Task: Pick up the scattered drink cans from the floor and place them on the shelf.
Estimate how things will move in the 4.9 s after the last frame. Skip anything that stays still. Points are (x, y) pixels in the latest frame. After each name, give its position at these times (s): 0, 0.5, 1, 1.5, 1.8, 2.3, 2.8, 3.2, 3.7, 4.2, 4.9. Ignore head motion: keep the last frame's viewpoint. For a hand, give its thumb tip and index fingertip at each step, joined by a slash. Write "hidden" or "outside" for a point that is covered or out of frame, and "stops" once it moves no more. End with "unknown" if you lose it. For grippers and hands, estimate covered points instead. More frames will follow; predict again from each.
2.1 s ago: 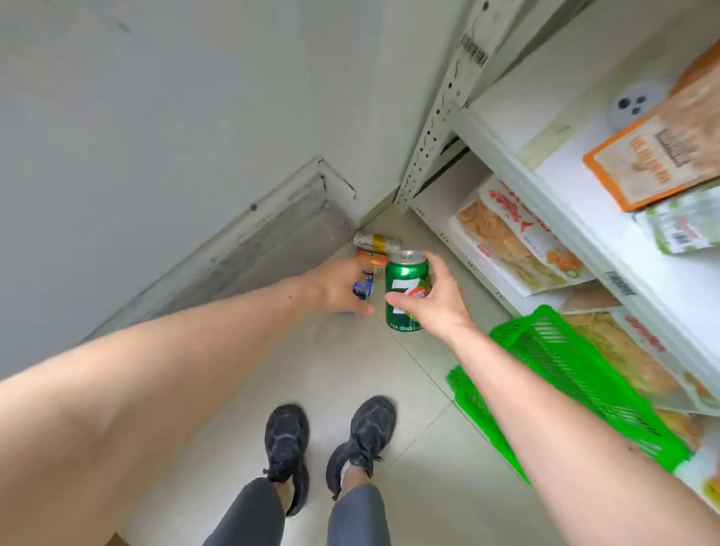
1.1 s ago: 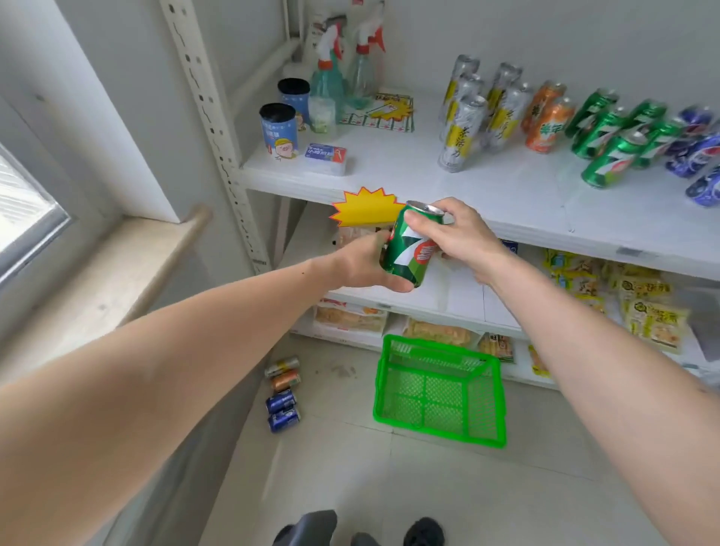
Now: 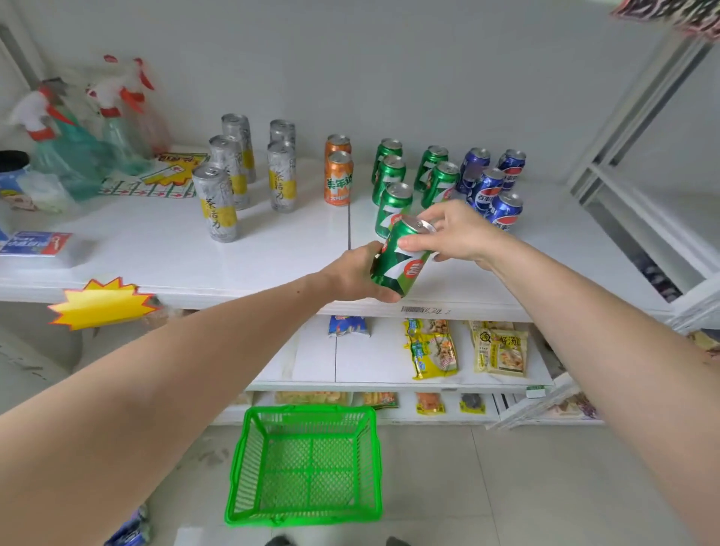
green 7UP can: (403, 257) (455, 221) stops
blue Pepsi can: (134, 536) (134, 536) (134, 536) (134, 536) (134, 536) (134, 536) (134, 536) (134, 536) (134, 536) (134, 536) outside
left hand: (399, 297)/(390, 261) (458, 254)/(434, 232) (450, 252)/(424, 237) (447, 251)/(424, 233) (430, 249)/(410, 233) (267, 336)/(253, 326) (3, 524)/outside outside outside outside outside
right hand: (397, 243)/(410, 234) (455, 215)/(457, 206) (451, 213)/(459, 201) (445, 213)/(456, 194) (425, 189)/(430, 171) (236, 273)/(242, 257) (13, 445)/(30, 417) outside outside (114, 526)/(129, 514) (133, 539)/(142, 541)

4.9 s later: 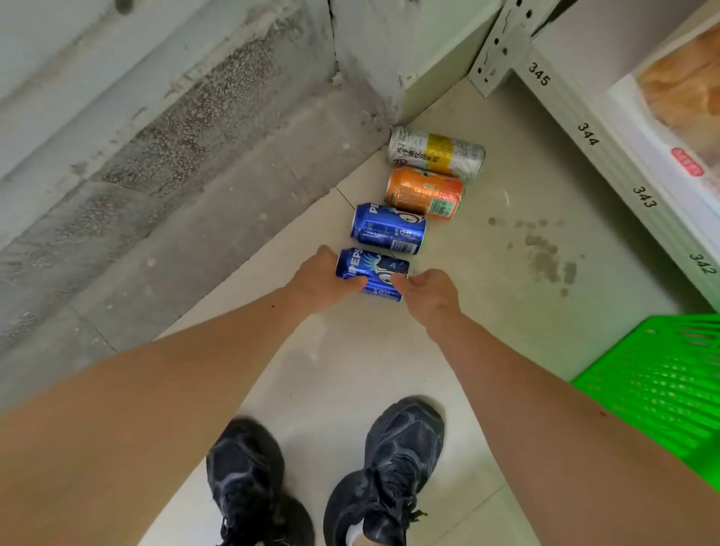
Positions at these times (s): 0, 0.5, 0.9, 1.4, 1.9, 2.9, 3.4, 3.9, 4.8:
blue Pepsi can: (372, 274) (408, 237) hidden hidden hidden hidden hidden hidden hidden
left hand: (363, 277)/(337, 262) (392, 238)/(344, 225) unknown
right hand: (393, 273)/(409, 294) (437, 292)/(484, 253) unknown

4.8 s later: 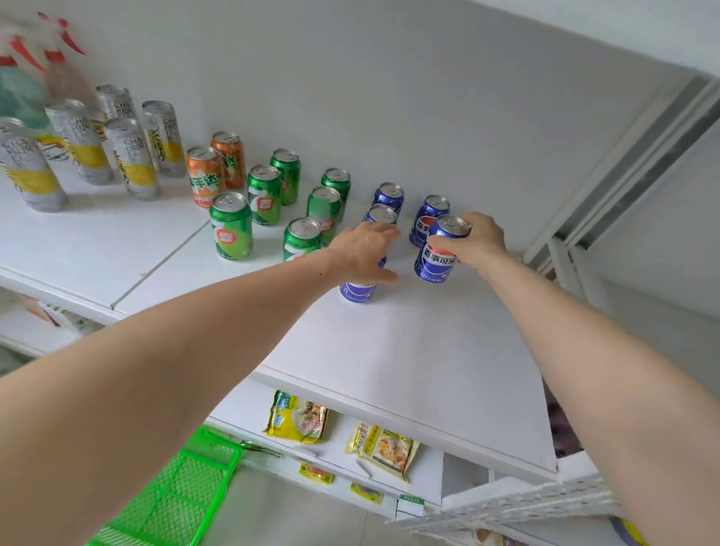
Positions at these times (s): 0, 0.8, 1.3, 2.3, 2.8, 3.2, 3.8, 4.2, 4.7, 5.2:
blue Pepsi can: (440, 249) (427, 248) (424, 250) (427, 241) stops
left hand: (395, 276)/(398, 230) (387, 263)/(379, 254) (386, 261)/(379, 252) (297, 246)/(296, 218) outside outside outside outside outside outside
right hand: (428, 242)/(444, 235) (416, 242)/(429, 232) (411, 245)/(428, 233) (332, 173)/(341, 173) outside outside outside outside outside outside

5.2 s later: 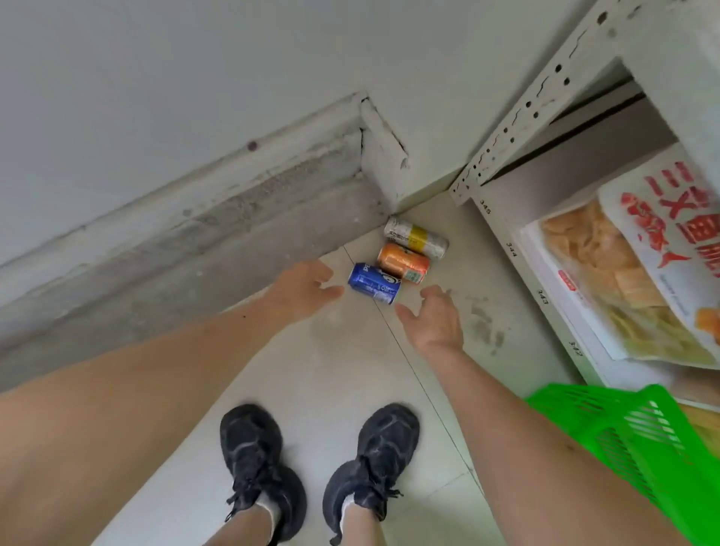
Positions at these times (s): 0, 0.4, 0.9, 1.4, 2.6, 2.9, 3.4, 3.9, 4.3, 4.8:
blue Pepsi can: (374, 283) (375, 283) (371, 292) (392, 276) hidden hidden hidden hidden hidden hidden
left hand: (340, 294)/(331, 281) (365, 282)/(344, 264) (361, 286)/(343, 284) (382, 252)/(348, 265) unknown
right hand: (398, 300)/(421, 289) (390, 291)/(403, 293) (387, 287)/(395, 303) (408, 294)/(434, 282) unknown

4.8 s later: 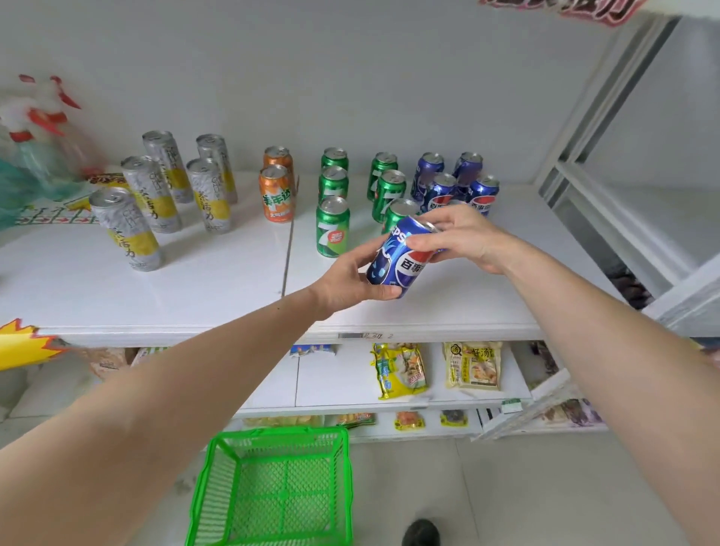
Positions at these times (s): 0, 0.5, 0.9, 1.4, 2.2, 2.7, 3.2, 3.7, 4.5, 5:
blue Pepsi can: (402, 257) (485, 225) (483, 233) (475, 233) (468, 228) (468, 228) (468, 228) hidden hidden hidden
left hand: (399, 293)/(397, 240) (488, 246)/(472, 206) (488, 242)/(480, 200) (481, 243)/(481, 201) (469, 236)/(468, 198) (402, 244)/(395, 209) (139, 427)/(128, 391) outside outside outside
right hand: (405, 245)/(405, 232) (506, 215)/(509, 205) (499, 224)/(507, 213) (492, 226)/(497, 212) (495, 191)/(506, 178) (440, 190)/(436, 179) (203, 328)/(193, 312) outside outside outside

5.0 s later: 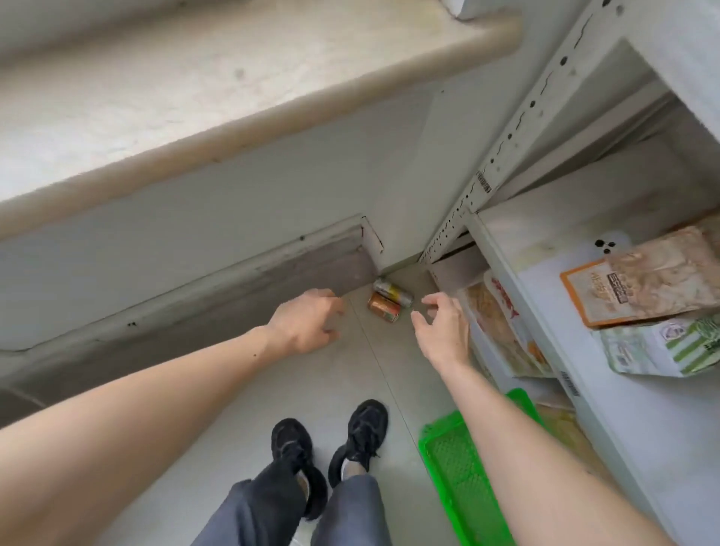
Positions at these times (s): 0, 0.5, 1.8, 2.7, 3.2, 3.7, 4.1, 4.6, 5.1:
orange Mirinda can: (384, 307) (384, 307) (386, 309) (463, 259) outside outside hidden hidden hidden
left hand: (337, 330)/(342, 309) (358, 322)/(358, 306) (386, 311)/(372, 303) (476, 227)/(431, 216) outside unknown
right hand: (414, 313)/(420, 303) (396, 320)/(403, 313) (393, 310)/(403, 317) (458, 284)/(477, 263) outside/(671, 176) unknown

